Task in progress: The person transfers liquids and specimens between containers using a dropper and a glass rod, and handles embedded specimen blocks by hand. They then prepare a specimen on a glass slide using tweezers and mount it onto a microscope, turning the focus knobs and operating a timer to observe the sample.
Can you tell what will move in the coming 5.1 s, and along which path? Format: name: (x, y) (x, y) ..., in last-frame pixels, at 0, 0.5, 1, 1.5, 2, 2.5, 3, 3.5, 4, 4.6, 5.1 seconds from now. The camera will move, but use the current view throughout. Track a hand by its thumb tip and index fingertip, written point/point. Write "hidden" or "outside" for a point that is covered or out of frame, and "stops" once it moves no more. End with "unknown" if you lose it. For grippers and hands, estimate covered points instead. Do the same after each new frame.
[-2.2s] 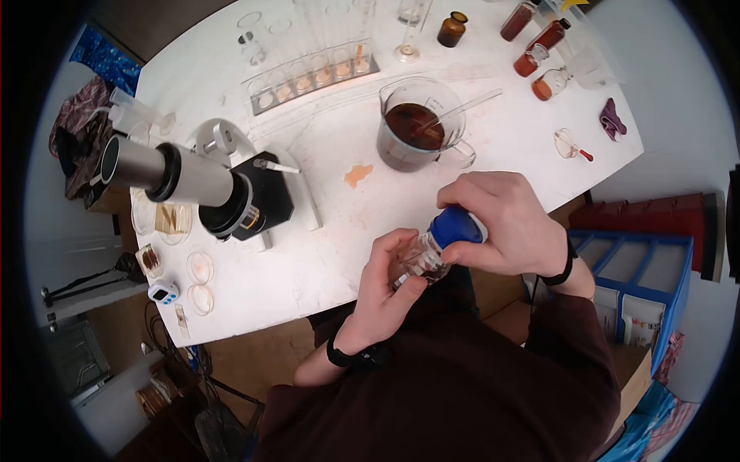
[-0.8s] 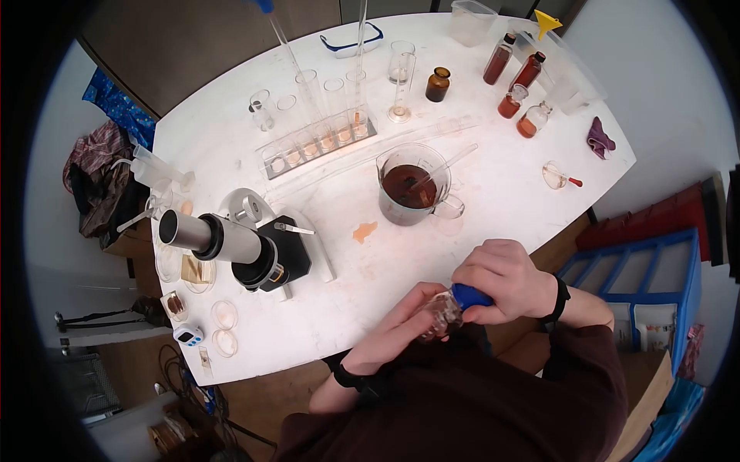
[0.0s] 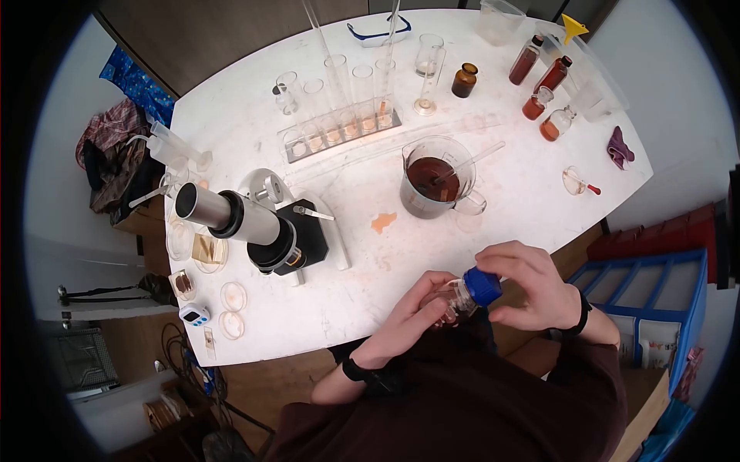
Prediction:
clear glass bottle with blue screw cap: (462, 297) (461, 296) (581, 210) (590, 133) (586, 134) (581, 124) stops
glass stirring rod: (467, 164) (467, 164) (467, 164) (467, 164) (467, 164) (467, 164) (439, 160) (441, 171) (458, 168) (459, 180) (466, 171)
left hand: (445, 302)/(456, 282) (460, 315)/(451, 277) (442, 312)/(450, 281) (431, 312)/(436, 287) (431, 314)/(436, 289) (420, 276)/(405, 212) (442, 220)/(389, 147) (449, 218)/(404, 153) (447, 218)/(408, 154) (451, 221)/(411, 155) (452, 221)/(410, 154)
right hand: (483, 313)/(483, 268) (489, 298)/(486, 261) (607, 200)/(606, 191) (594, 119)/(607, 129) (588, 123)/(603, 131) (526, 167)/(518, 137) (450, 143)/(444, 139) (439, 155)/(438, 139) (463, 152)/(456, 135) (448, 161)/(450, 141) (454, 150)/(454, 136)

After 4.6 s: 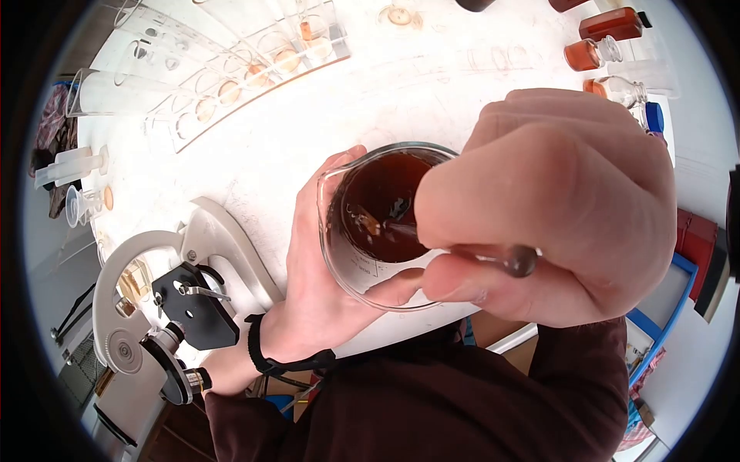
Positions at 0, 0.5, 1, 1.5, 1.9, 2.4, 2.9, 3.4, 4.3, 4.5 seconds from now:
glass stirring rod: (453, 244) (474, 219) (493, 191) (469, 181) (467, 228) (473, 220) (432, 210) (429, 193) (405, 253) (431, 275)
left hand: (427, 283)/(356, 155) (428, 285)/(350, 157) (431, 285)/(352, 157) (428, 281)/(354, 157) (430, 283)/(354, 161) (429, 281)/(355, 159) (429, 282)/(360, 157) (433, 288)/(356, 156) (428, 281)/(366, 161) (430, 282)/(366, 169)
right hand: (434, 274)/(452, 227) (459, 230)/(470, 197) (458, 215)/(473, 186) (464, 198)/(469, 180) (440, 236)/(444, 214) (465, 213)/(460, 196) (446, 202)/(452, 184) (461, 211)/(468, 189) (444, 266)/(444, 257) (429, 301)/(424, 278)

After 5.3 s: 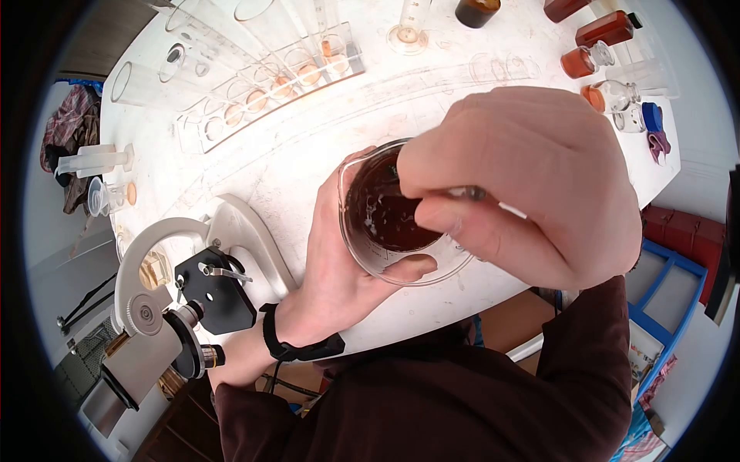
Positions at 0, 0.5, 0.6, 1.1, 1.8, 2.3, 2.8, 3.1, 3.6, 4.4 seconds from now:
glass stirring rod: (445, 194) (434, 197) (441, 181) (461, 185) hidden hidden hidden hidden hidden hidden
right hand: (435, 216)/(438, 189) (471, 201)/(456, 189) (484, 196)/(459, 182) (512, 178)/(486, 170) (488, 219)/(486, 207) (484, 187)/(488, 170) (491, 215)/(478, 204) (480, 202)/(486, 186) (459, 196)/(464, 181) (485, 191)/(487, 168)

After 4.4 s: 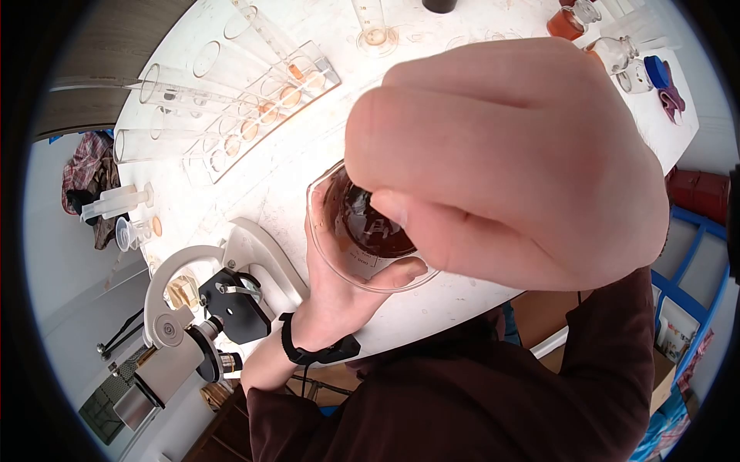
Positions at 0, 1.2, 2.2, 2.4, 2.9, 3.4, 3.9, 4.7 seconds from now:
left hand: (425, 265)/(351, 170) (426, 262)/(349, 175) (419, 266)/(337, 175) stops
right hand: (421, 197)/(408, 175) (399, 223)/(380, 207) (399, 198)/(381, 181) (405, 205)/(383, 188) (393, 193)/(368, 185) (399, 187)/(381, 174) (383, 202)/(362, 183) (406, 179)/(385, 154)

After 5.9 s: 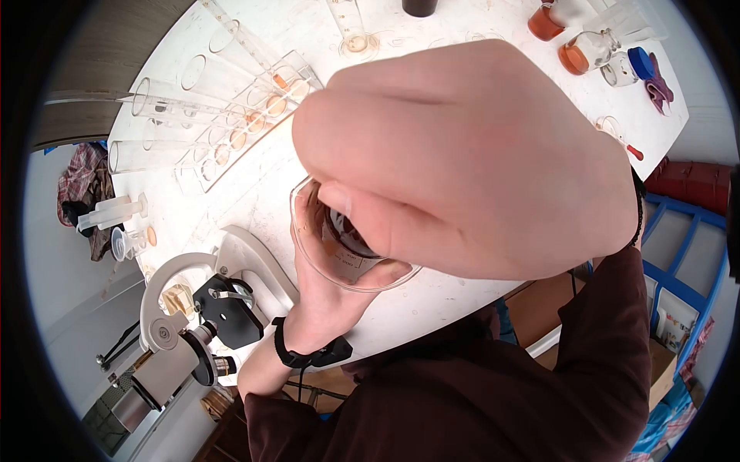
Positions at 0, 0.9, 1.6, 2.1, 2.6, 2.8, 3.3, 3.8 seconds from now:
glass stirring rod: hidden hidden hidden (383, 164) (407, 126) (388, 140) (389, 159) (360, 214)
left hand: (405, 268)/(322, 185) (401, 268)/(318, 185) (404, 269)/(330, 187) (413, 270)/(322, 171) (420, 270)/(323, 172) (420, 269)/(327, 170) (417, 269)/(339, 177) (415, 270)/(338, 179)
right hand: (357, 181)/(346, 166) (341, 179)/(341, 160) (359, 207)/(359, 197) (362, 259)/(363, 253) (370, 224)/(371, 215) (390, 198)/(392, 187) (373, 202)/(379, 187) (367, 170)/(372, 151)

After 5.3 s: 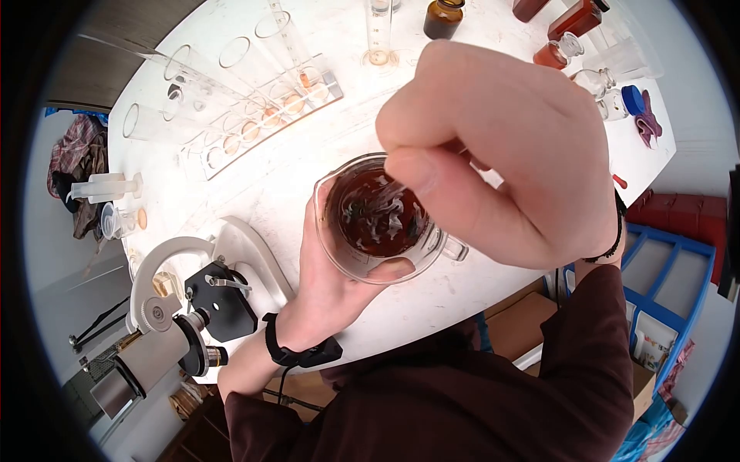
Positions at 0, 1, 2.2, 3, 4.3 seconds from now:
glass stirring rod: (391, 185) (397, 180) (394, 204) (392, 204) (385, 207)
right hand: (418, 149)/(423, 148) (419, 150)/(417, 151) (402, 167)/(408, 149) (405, 164)/(410, 154) (394, 182)/(406, 159)

